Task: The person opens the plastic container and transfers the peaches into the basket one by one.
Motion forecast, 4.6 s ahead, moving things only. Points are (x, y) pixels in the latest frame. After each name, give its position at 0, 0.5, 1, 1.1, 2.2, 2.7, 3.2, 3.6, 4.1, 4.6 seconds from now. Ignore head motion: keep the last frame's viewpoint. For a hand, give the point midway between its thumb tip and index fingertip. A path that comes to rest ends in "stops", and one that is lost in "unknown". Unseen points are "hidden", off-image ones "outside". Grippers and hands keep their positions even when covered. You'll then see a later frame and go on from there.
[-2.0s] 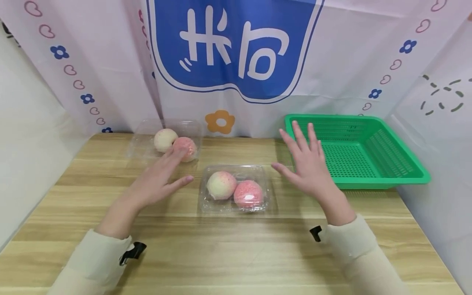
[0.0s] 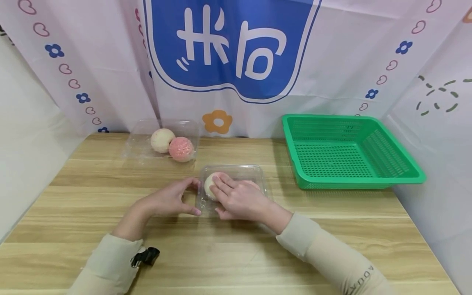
right hand: (208, 197) (205, 199) (206, 199) (209, 199) (242, 197) (244, 194) (245, 194) (245, 191) (245, 180) (248, 155)

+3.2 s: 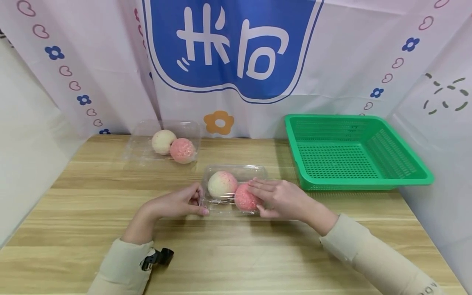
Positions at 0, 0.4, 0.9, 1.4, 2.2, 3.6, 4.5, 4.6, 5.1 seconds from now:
clear plastic clamshell container: (236, 190) (236, 190) (236, 189) (235, 185) (236, 179) stops
right hand: (247, 196) (247, 193) (247, 182) (249, 157) (256, 133) (252, 154) (255, 156) (254, 157) (244, 173)

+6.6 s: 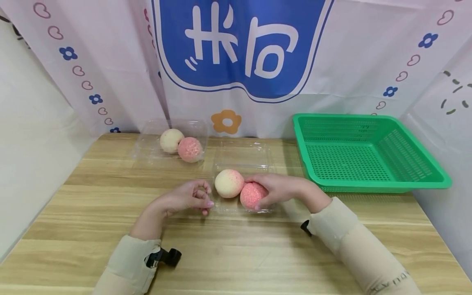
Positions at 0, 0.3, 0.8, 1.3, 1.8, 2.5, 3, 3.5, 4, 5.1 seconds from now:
pink peach: (254, 196) (254, 196) (254, 195) (254, 194) (254, 192) (259, 182) (271, 170) (297, 153) (332, 145) (363, 156)
right hand: (243, 194) (243, 194) (243, 194) (244, 194) (243, 192) (249, 182) (261, 169) (289, 151) (325, 142) (354, 153)

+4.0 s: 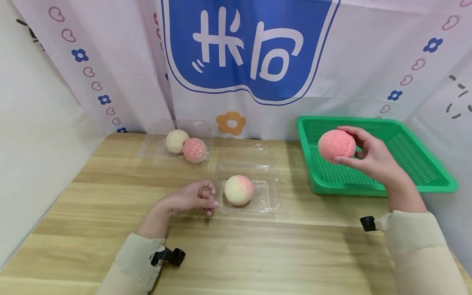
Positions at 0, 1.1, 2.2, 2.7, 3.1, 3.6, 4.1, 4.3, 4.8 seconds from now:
pink peach: (336, 147) (367, 159) (359, 171) stops
right hand: (329, 144) (358, 156) (346, 168) (346, 170) (348, 166) (348, 147) (334, 136) (323, 134) (282, 146)

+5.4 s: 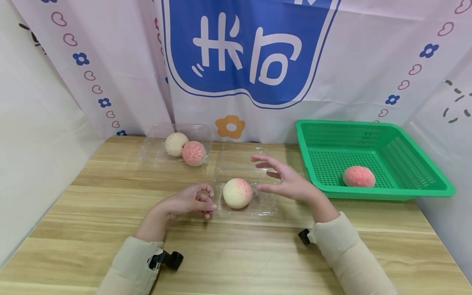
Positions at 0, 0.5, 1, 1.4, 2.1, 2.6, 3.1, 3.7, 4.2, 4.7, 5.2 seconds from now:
clear plastic clamshell container: (245, 183) (244, 183) (245, 183) (245, 183) (246, 185) (245, 182) (241, 177) (239, 168) (231, 156) (208, 150) (172, 147)
cream peach with pink blush: (237, 193) (237, 193) (238, 193) (237, 193) (238, 195) (244, 191) (250, 184) (265, 170) (287, 153) (317, 146) (335, 151)
left hand: (209, 204) (209, 204) (209, 204) (209, 203) (210, 202) (213, 197) (209, 191) (207, 181) (196, 175) (172, 172) (138, 173)
right hand: (247, 172) (234, 184) (229, 188) (228, 192) (227, 195) (233, 191) (240, 184) (256, 170) (279, 153) (310, 144) (326, 147)

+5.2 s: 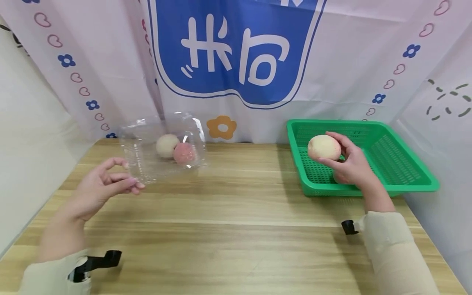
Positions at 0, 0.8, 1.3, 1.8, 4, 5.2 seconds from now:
clear plastic clamshell container: (162, 148) (99, 148) (91, 157) (89, 164) (95, 178) (95, 178)
cream peach with pink blush: (324, 149) (318, 161) (317, 167) (317, 170) (320, 174) (320, 174)
left hand: (127, 176) (49, 176) (38, 178) (33, 179) unknown
right hand: (315, 146) (308, 160) (306, 165) (303, 168) (287, 128) (206, 146)

